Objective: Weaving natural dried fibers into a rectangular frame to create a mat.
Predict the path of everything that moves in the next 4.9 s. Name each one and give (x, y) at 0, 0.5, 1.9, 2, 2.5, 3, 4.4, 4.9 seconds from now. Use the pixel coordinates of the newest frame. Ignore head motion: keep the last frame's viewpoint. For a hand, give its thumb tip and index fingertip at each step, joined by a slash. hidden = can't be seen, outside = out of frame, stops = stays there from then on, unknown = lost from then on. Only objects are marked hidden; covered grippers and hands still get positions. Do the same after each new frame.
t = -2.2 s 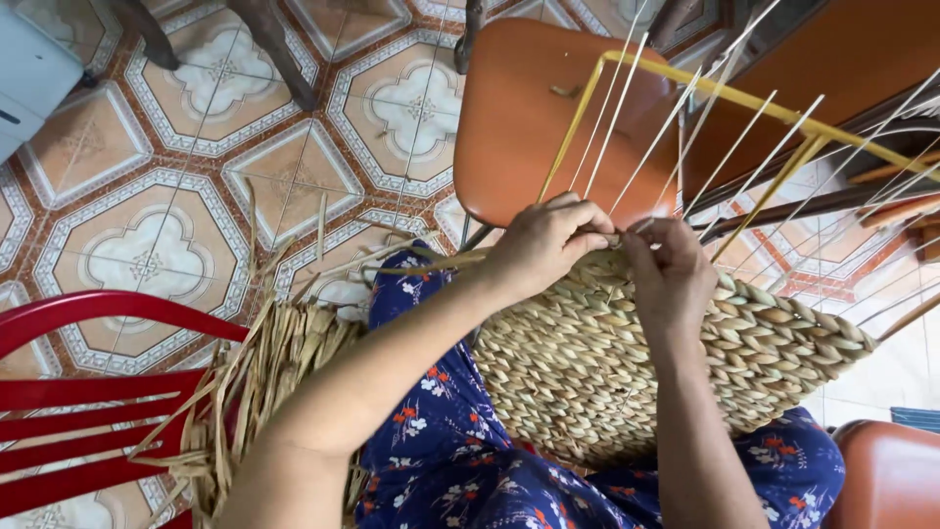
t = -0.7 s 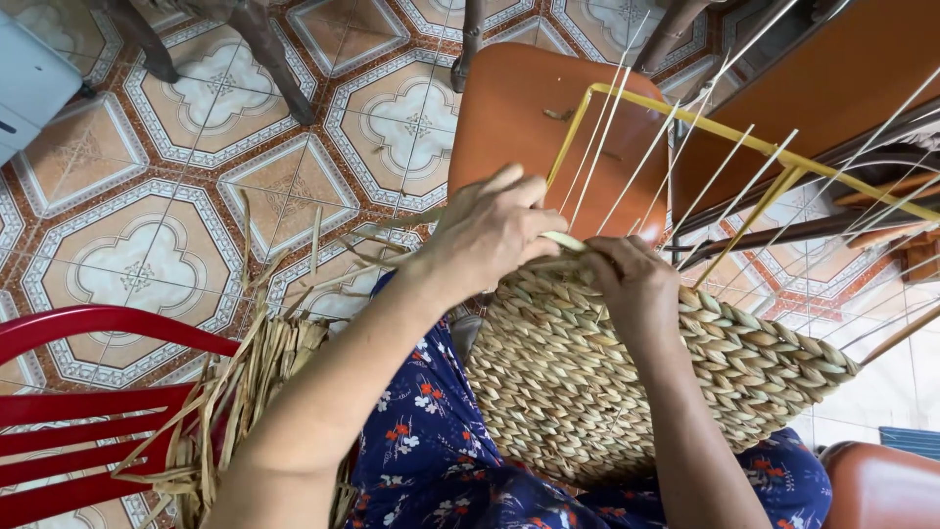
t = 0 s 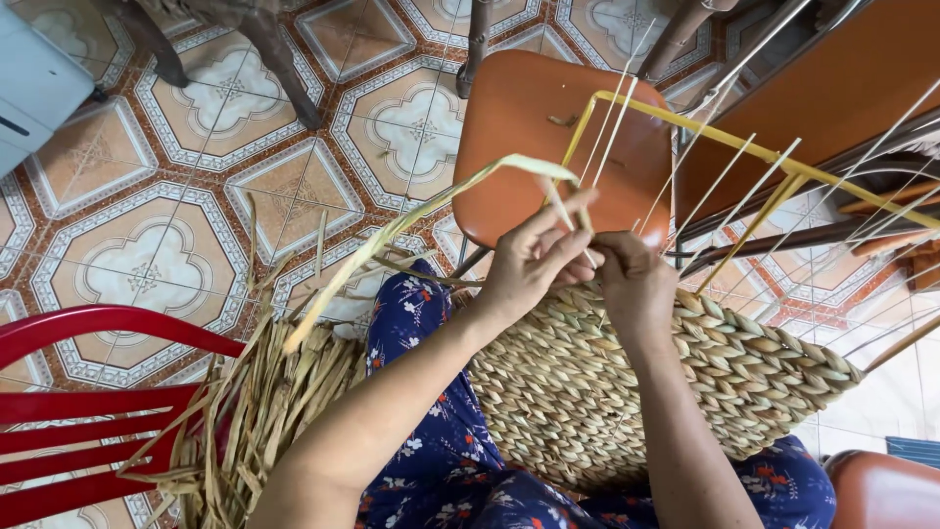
long dried fiber strand: (426, 209) (463, 233) (420, 270) (382, 312) (423, 266) (520, 243) (508, 259) (457, 227)
left hand: (587, 241)/(593, 216) (568, 285)/(569, 249) (550, 260)/(566, 215) (556, 264)/(559, 216) (544, 248)/(539, 233) (525, 256)/(527, 244) (520, 244)/(510, 240) (516, 250)/(537, 224)
right hand: (605, 251)/(598, 242) (604, 248)/(608, 242) (578, 248)/(580, 237) (575, 249)/(576, 240) (584, 242)/(588, 239) (571, 249)/(575, 230) (565, 245)/(570, 229) (570, 230)/(579, 219)

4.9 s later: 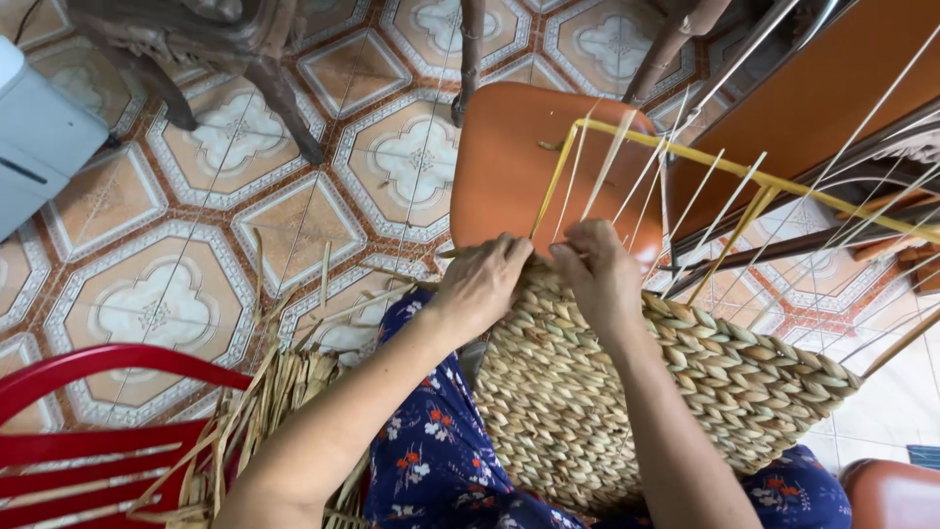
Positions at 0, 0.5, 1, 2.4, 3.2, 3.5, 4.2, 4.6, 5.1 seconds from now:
woven mat on yellow rectangular frame: (643, 370) (654, 361) (644, 372) (627, 355) (646, 381) (646, 377) (635, 379) (635, 374) (645, 378)
long dried fiber strand: (448, 254) (448, 177) (517, 267) (454, 255) (422, 217) (462, 250) (472, 239) (467, 322) (459, 292)
dried fiber strand: hidden (525, 259) (535, 164) (469, 290) (478, 218) (584, 211) (592, 203) (549, 316) (548, 349)
left hand: (506, 272)/(525, 246) (537, 255)/(525, 246) (534, 221)/(551, 210) (506, 311)/(494, 295) (518, 253)/(522, 249) (526, 250)/(529, 247) (531, 260)/(537, 260) (525, 269)/(533, 248) (537, 259)/(540, 250)
right hand: (557, 250)/(565, 238) (536, 246)/(544, 234) (548, 232)/(553, 230) (505, 272)/(510, 264) (507, 246)/(508, 235) (564, 261)/(562, 236) (561, 278)/(557, 264) (569, 380)/(560, 370) (562, 270)/(558, 251)

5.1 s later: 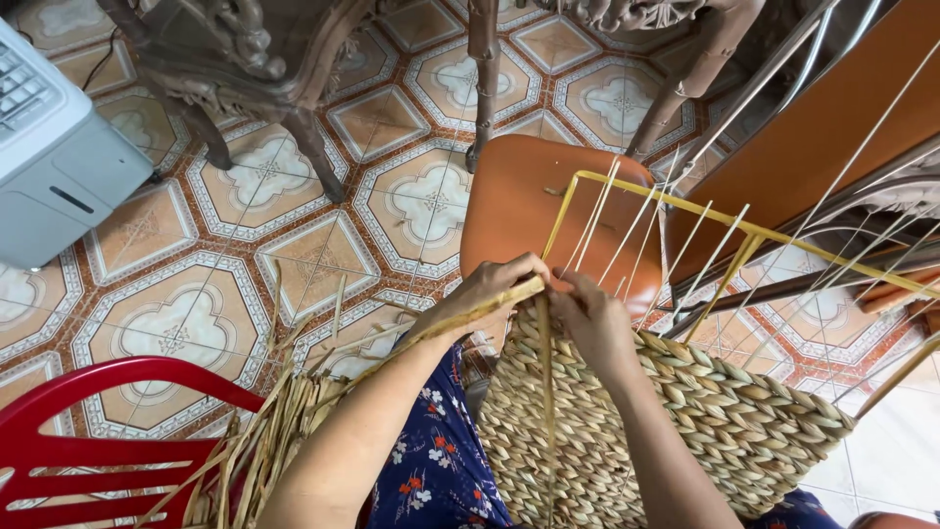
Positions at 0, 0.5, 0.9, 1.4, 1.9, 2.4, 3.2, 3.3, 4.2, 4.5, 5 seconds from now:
long dried fiber strand: (463, 316) (645, 308) (614, 324) (583, 311) (566, 318) (604, 344) (662, 299) (657, 299) (639, 334) (648, 333) (730, 392)
dried fiber strand: (546, 375) (539, 380) (545, 379) (711, 308) (609, 288) (625, 330) (727, 365) (728, 372) (637, 403) (611, 340) (698, 275)
left hand: (538, 287)/(542, 279) (547, 283)/(553, 281) (550, 277)/(559, 276) (560, 294)/(562, 292) (565, 284)/(562, 279) (569, 278)/(572, 278) (586, 292)/(576, 285) (582, 295)/(576, 285) (598, 291)/(596, 294) (589, 286)/(582, 269) (601, 304)/(596, 295)
right hand: (562, 300)/(559, 281) (622, 316)/(626, 285) (632, 339)/(644, 328) (611, 314)/(596, 302) (578, 310)/(583, 305) (625, 332)/(638, 333) (614, 308)/(611, 300) (614, 301)/(611, 296) (652, 347)/(668, 351) (628, 353)/(646, 347) (632, 323)/(633, 315)

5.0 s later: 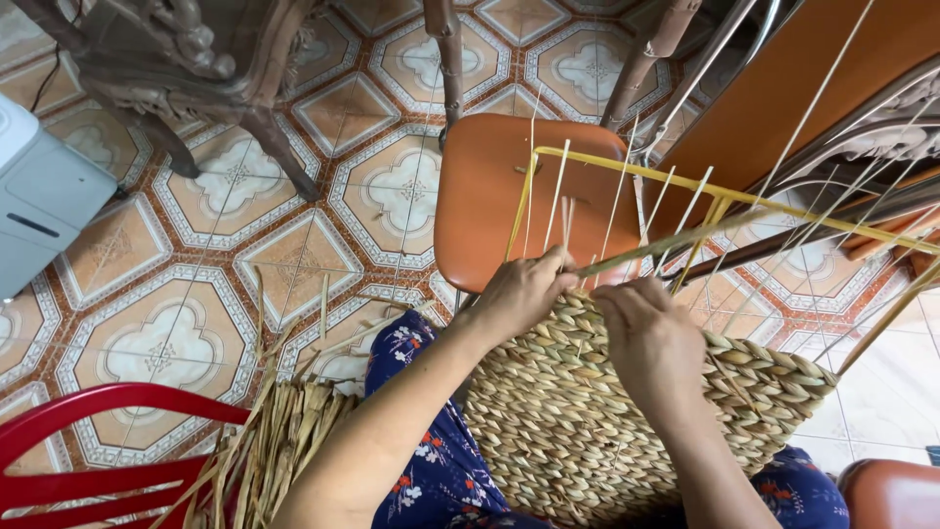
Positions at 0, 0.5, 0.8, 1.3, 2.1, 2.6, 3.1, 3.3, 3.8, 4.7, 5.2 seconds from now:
long dried fiber strand: (705, 357) (607, 304) (648, 354) (611, 323) (622, 343) (623, 340) (629, 344) (632, 348) (662, 344) (632, 341) (616, 358)
dried fiber strand: (668, 242) (685, 301) (626, 315) (630, 317) (617, 318) (621, 319) (617, 316) (623, 323) (648, 317) (652, 325) (627, 310)
thin pale stick: hidden hidden hidden hidden outside outside outside outside (779, 405) (693, 265) (622, 183)
left hand: (575, 280)/(569, 272) (582, 278)/(586, 273) (584, 276)/(587, 275) (580, 277)/(578, 267) (560, 275)/(557, 266) (562, 276)/(558, 270) (561, 277)/(558, 271) (561, 286)/(558, 264) (625, 337)/(635, 326) (608, 320)/(610, 310) (560, 284)/(572, 266)
right hand: (605, 297)/(605, 288) (604, 294)/(616, 280) (643, 323)/(664, 329) (656, 338)/(668, 332) outside outside unknown

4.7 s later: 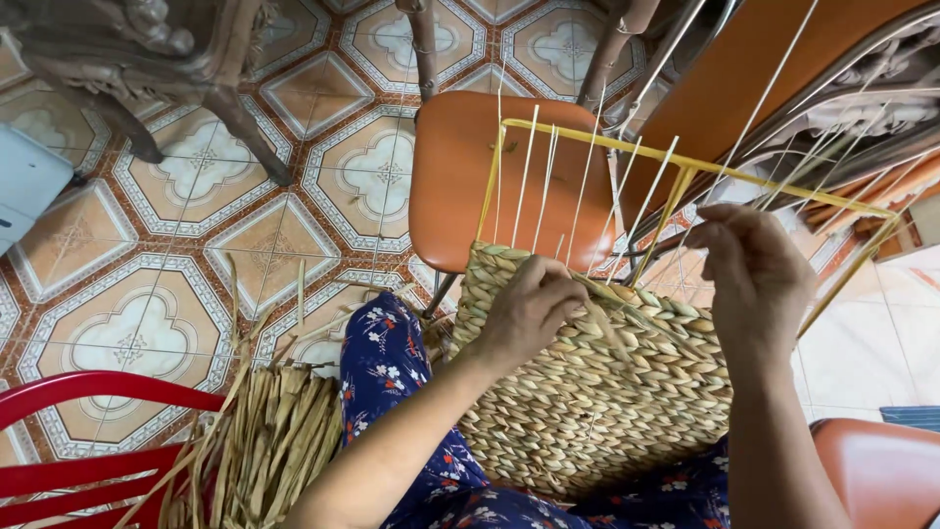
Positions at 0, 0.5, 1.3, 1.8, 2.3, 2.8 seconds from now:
long dried fiber strand: (605, 323) (588, 340) (587, 333) (586, 333) (592, 308) (622, 256)
dried fiber strand: (624, 306) (599, 292) (578, 282) (572, 288) (592, 275) (566, 301)
thin pale stick: (661, 244) (591, 163) (568, 109) (590, 105) (595, 158) (545, 97)
left hand: (581, 303)/(583, 292) (532, 267)/(543, 249) (560, 256)/(548, 249) (556, 261)/(554, 260) (569, 277)/(565, 276) (556, 276)/(553, 269)
right hand: (713, 227)/(704, 225) (596, 182)/(592, 177) (571, 315)/(589, 307) (568, 312)/(586, 307) (605, 270)/(605, 261) (571, 280)/(581, 265)

